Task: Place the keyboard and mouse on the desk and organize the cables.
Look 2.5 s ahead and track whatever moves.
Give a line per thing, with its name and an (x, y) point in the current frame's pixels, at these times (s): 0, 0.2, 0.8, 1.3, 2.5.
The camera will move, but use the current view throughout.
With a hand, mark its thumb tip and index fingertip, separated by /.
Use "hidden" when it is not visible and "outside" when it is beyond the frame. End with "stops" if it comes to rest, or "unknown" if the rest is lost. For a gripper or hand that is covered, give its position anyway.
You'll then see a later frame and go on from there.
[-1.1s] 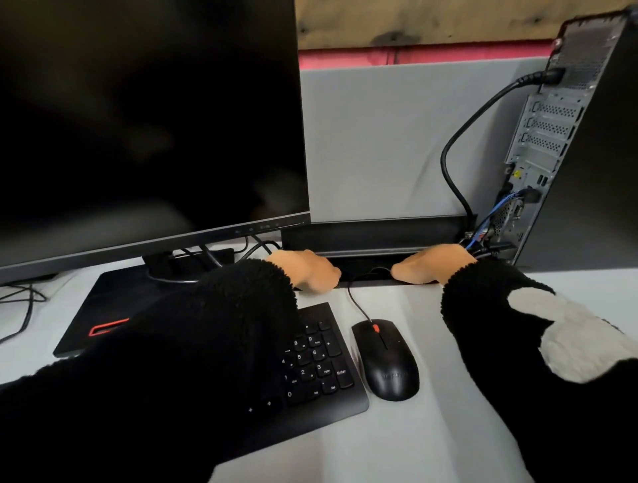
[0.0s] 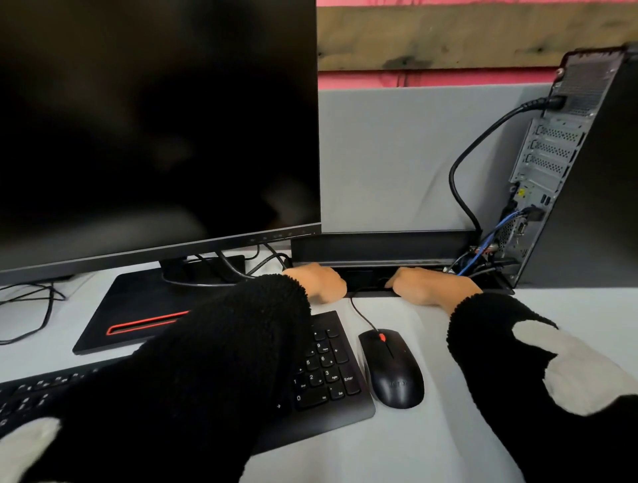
black wired mouse with red wheel: (391, 367) (391, 367) (393, 368) (384, 352) (384, 349)
left hand: (325, 280)/(320, 293) (334, 284)/(325, 296) (366, 283)/(368, 287) (374, 285)/(378, 293) (324, 272)/(316, 281)
right hand: (396, 286)/(388, 299) (375, 276)/(382, 283) (402, 268)/(408, 277) (389, 283)/(398, 298) (387, 270)/(391, 280)

